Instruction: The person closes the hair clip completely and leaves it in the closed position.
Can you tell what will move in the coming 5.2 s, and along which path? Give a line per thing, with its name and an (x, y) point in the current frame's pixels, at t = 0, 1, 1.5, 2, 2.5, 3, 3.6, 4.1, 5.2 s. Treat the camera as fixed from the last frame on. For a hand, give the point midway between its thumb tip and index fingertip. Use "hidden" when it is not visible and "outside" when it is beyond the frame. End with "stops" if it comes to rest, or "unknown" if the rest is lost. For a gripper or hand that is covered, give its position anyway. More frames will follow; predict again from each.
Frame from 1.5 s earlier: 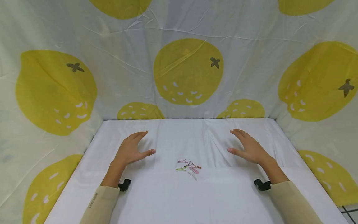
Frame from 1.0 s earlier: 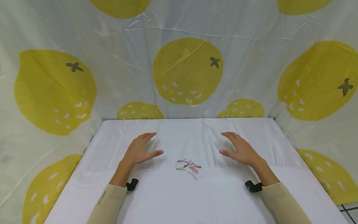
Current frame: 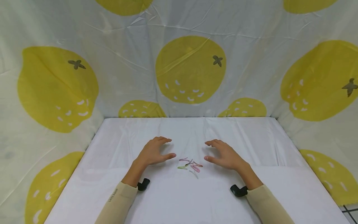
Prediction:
pink hair clip: (184, 159) (184, 159) (185, 159) (186, 153) (190, 145) (191, 143) (196, 143) (192, 141) (192, 141)
left hand: (169, 148) (180, 159) (181, 161) (181, 154) (186, 147) (189, 145) stops
right hand: (202, 151) (192, 159) (189, 159) (189, 156) (189, 149) (189, 144) stops

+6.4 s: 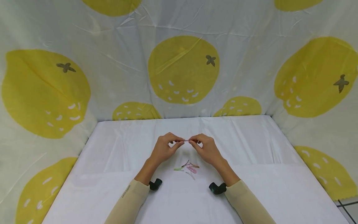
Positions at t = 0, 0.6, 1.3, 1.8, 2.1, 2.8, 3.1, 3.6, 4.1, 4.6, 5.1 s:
pink hair clip: (186, 141) (186, 141) (186, 141) (186, 141) (186, 141) (184, 139) (183, 138) (183, 136) stops
left hand: (181, 142) (180, 143) (180, 143) (180, 143) (179, 142) (177, 140) (176, 139) (177, 137) (176, 135) stops
right hand: (186, 142) (185, 143) (186, 143) (185, 144) (186, 142) (184, 140) (183, 138) (184, 137) stops

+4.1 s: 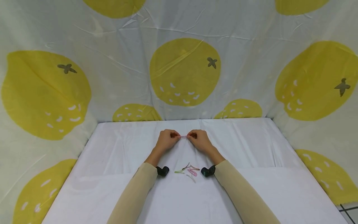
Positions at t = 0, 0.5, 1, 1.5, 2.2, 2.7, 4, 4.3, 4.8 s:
left hand: (176, 137) (176, 136) (176, 136) (175, 138) (173, 141) (170, 145) (172, 155) (173, 158) (175, 161)
right hand: (184, 137) (183, 136) (184, 136) (185, 137) (188, 142) (189, 145) (195, 156) (194, 160) (194, 167)

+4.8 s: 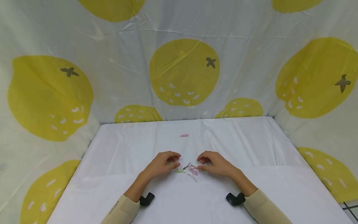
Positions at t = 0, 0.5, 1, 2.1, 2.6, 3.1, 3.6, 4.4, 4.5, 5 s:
orange hair clip: (195, 167) (195, 167) (196, 167) (192, 160) (189, 156) (189, 151) (189, 148) (187, 144) stops
left hand: (176, 161) (180, 165) (180, 166) (182, 163) (183, 158) (184, 154) (184, 150) (182, 144) stops
right hand: (195, 166) (195, 171) (195, 172) (192, 163) (189, 158) (188, 153) (186, 150) (185, 145) stops

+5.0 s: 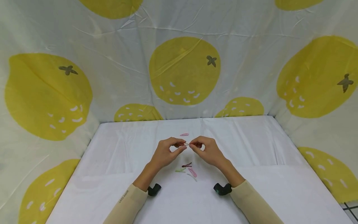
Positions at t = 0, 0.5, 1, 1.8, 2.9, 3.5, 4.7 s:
orange hair clip: (187, 144) (188, 145) (187, 145) (188, 146) (186, 148) (187, 147) (184, 137)
left hand: (182, 146) (182, 148) (181, 148) (181, 149) (180, 151) (180, 149) (177, 138)
right hand: (186, 147) (186, 147) (186, 147) (187, 149) (186, 150) (186, 149) (183, 137)

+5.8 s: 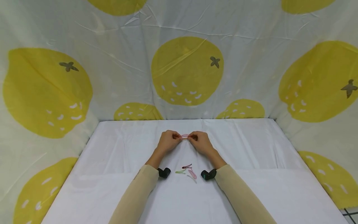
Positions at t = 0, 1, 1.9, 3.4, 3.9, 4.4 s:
left hand: (178, 139) (178, 138) (176, 141) (172, 154) (178, 160) (179, 162)
right hand: (184, 138) (185, 138) (187, 139) (191, 151) (185, 159) (182, 166)

